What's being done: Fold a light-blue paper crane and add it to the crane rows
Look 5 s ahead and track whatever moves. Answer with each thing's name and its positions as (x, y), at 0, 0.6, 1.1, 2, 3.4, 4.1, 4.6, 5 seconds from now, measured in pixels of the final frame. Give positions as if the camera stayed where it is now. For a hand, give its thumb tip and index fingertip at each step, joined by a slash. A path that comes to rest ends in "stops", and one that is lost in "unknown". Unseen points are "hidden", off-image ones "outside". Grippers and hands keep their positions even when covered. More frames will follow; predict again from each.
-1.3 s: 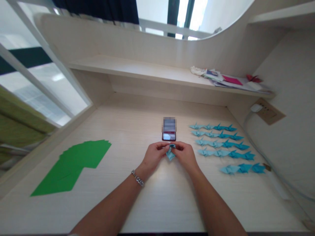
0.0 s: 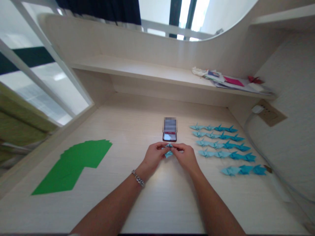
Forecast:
light-blue origami paper: (169, 152) (171, 155) (171, 156) (170, 156) (171, 157) (173, 158) stops
left hand: (172, 148)/(172, 145) (173, 153)/(174, 150) (174, 153)/(175, 151) (173, 151)/(173, 153) (174, 153)/(174, 153) (175, 155)/(176, 152) (176, 157)/(175, 157) (176, 158)/(176, 159)
right hand: (173, 149)/(170, 144) (173, 148)/(173, 145) (174, 148)/(173, 147) (175, 147)/(173, 145) (173, 151)/(172, 149) stops

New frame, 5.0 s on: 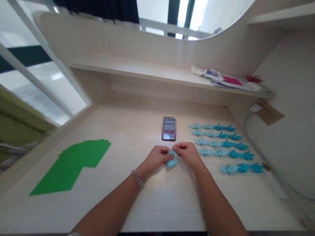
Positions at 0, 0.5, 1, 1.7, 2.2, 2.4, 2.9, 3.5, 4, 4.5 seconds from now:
light-blue origami paper: (172, 159) (170, 153) (171, 150) (171, 152) (171, 154) (171, 155) (171, 158) (170, 159) (170, 161) (170, 162)
left hand: (175, 157)/(175, 158) (172, 151)/(170, 148) (171, 149)/(171, 146) (172, 148)/(172, 147) (172, 149)/(173, 151) (172, 151)/(173, 153) (173, 153)/(173, 157) (173, 154)/(172, 158) stops

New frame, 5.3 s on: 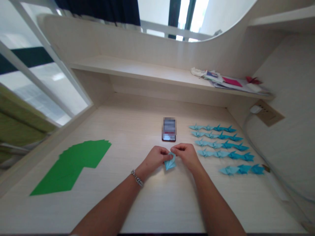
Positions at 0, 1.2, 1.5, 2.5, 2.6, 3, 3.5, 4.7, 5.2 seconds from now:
light-blue origami paper: (170, 163) (169, 151) (170, 150) (171, 151) (171, 151) (170, 151) (172, 149) (169, 145) (170, 145)
left hand: (173, 157)/(170, 161) (170, 147)/(172, 146) (171, 149)/(172, 145) (170, 148)/(171, 145) (169, 148)/(171, 146) (171, 150)/(169, 142) (173, 155)/(171, 147) (169, 145)/(168, 142) (169, 146)/(169, 141)
right hand: (172, 150)/(172, 150) (171, 149)/(170, 146) (172, 149)/(171, 145) (175, 148)/(173, 145) (175, 147)/(173, 146) (172, 149)/(176, 148) (173, 148)/(174, 142) (172, 147)/(170, 143) (172, 147)/(170, 142)

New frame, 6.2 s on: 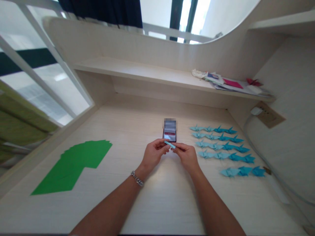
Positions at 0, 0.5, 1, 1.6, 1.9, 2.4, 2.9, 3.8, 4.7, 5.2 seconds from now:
light-blue origami paper: (170, 146) (169, 146) (169, 144) (170, 152) stops
left hand: (170, 147)/(170, 141) (167, 145)/(168, 142) (171, 148)/(167, 137) (171, 153)/(172, 149) (170, 151)/(172, 148) (169, 147)/(169, 145) (170, 150)/(172, 146) (169, 147)/(170, 144) (173, 151)/(173, 144) (173, 153)/(173, 142)

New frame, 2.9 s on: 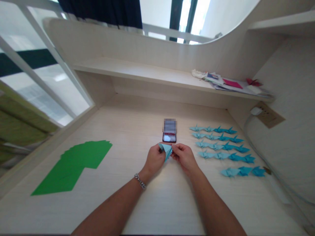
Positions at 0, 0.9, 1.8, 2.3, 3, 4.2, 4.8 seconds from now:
light-blue origami paper: (167, 151) (168, 151) (169, 150) (169, 150) (169, 153) (170, 154) (171, 156)
left hand: (170, 150)/(172, 146) (169, 147)/(170, 144) (173, 151)/(173, 144) (173, 153)/(173, 142) (171, 150)/(173, 146) (172, 153)/(173, 156) (173, 157)/(171, 162)

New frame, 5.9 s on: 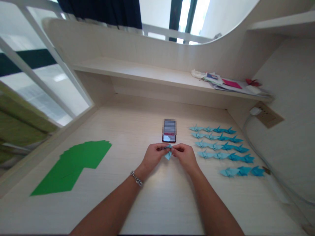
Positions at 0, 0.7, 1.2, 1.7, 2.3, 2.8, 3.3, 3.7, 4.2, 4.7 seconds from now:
light-blue origami paper: (169, 153) (173, 149) (173, 151) (172, 150) (171, 151) (170, 152) (170, 155) (171, 158) stops
left hand: (171, 149)/(172, 147) (169, 147)/(170, 145) (171, 149)/(172, 146) (171, 148)/(171, 147) (172, 150)/(173, 149) (171, 151)/(172, 150) (172, 152)/(171, 152) (174, 154)/(173, 156) stops

